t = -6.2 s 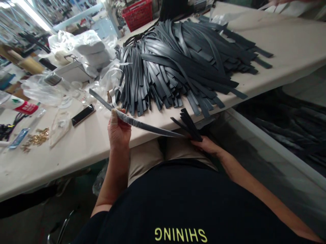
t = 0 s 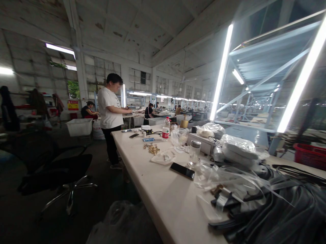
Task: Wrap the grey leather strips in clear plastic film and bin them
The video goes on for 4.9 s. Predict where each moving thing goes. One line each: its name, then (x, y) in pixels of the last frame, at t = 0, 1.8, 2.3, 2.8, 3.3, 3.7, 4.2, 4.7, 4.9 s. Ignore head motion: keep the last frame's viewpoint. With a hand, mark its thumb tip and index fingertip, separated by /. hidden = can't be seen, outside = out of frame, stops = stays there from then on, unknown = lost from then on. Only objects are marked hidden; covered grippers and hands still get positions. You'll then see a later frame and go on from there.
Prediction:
clear plastic film sleeve: hidden (212, 220) outside outside outside outside outside outside outside

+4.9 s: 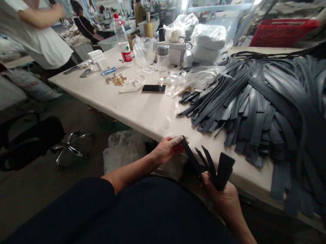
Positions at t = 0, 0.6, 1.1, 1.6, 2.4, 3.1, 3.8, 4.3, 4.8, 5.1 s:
bunch of grey leather strips: (220, 178) (218, 179) (221, 177) (223, 156) (202, 124) (216, 121) (219, 121) (260, 142) (222, 170) (212, 165)
grey leather strip: (195, 163) (195, 169) (196, 168) (202, 153) (186, 127) (201, 124) (204, 122) (239, 137) (191, 158) (186, 155)
clear plastic film sleeve: (170, 127) (169, 132) (157, 132) (164, 122) (175, 140) (181, 148) (182, 148) (154, 93) (166, 118) (169, 121)
left hand: (183, 136)/(186, 140) (189, 149)/(191, 155) (177, 152)/(178, 159) (159, 131)/(156, 130) (169, 146)/(170, 139) (169, 169)/(166, 169) (172, 173)/(173, 174) (126, 62)/(140, 54) (168, 122)/(169, 123) (171, 124)/(173, 128)
right hand: (202, 174)/(204, 184) (201, 179)/(204, 188) (202, 175)/(202, 181) (203, 157)/(195, 162) (186, 129)/(186, 132) (199, 125)/(198, 128) (203, 124)/(202, 126) (233, 140)/(230, 141) (200, 169)/(202, 172) (194, 164)/(196, 169)

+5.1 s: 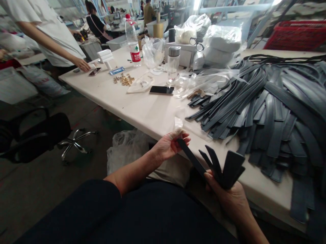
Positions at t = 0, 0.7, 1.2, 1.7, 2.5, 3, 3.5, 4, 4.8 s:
bunch of grey leather strips: (226, 176) (217, 163) (216, 170) (215, 174) (209, 162) stops
grey leather strip: (196, 163) (194, 154) (190, 155) (187, 156) (190, 152) (190, 151) (190, 152) (187, 155) (193, 156)
clear plastic film sleeve: (178, 125) (178, 125) (178, 127) (174, 133) (192, 157) (191, 153) (191, 155) (187, 153) (193, 156)
left hand: (181, 129)/(183, 133) (195, 147)/(196, 150) (192, 152)/(195, 154) (177, 137)/(181, 141) (193, 156)/(192, 156) (192, 145)/(192, 149) (190, 144)/(191, 149) (185, 138)/(185, 141) (191, 142)/(192, 143)
right hand: (205, 174)/(206, 178) (201, 166)/(200, 169) (199, 171)/(198, 176) (197, 172)/(198, 181) (196, 164)/(192, 164) (192, 160)/(191, 166) (192, 161)/(190, 167) (192, 161)/(189, 162) (194, 159)/(192, 166)

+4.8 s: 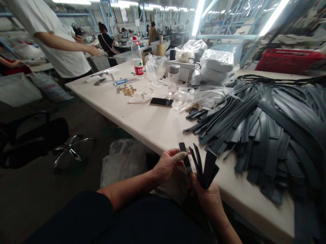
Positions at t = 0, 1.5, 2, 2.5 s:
bunch of grey leather strips: (205, 176) (206, 176) (263, 175) (268, 198)
grey leather strip: (190, 171) (190, 171) (200, 207) (220, 214)
clear plastic film sleeve: (190, 171) (191, 171) (203, 218) (226, 224)
left hand: (187, 156)/(189, 157) (191, 162)/(194, 168) (216, 187)/(211, 197) (245, 202)/(230, 208)
right hand: (191, 174)/(189, 182) (190, 174)/(187, 174) (233, 173)/(227, 181) (244, 187)/(243, 199)

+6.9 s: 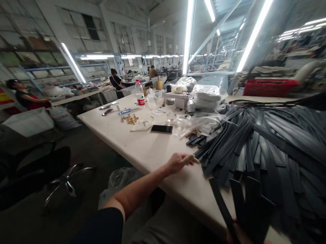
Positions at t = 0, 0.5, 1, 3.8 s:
clear plastic film sleeve: hidden (181, 129) (183, 150) (186, 169)
left hand: (194, 156)/(195, 161) (184, 135)/(183, 136) (178, 148)/(176, 153) (199, 186)/(195, 191)

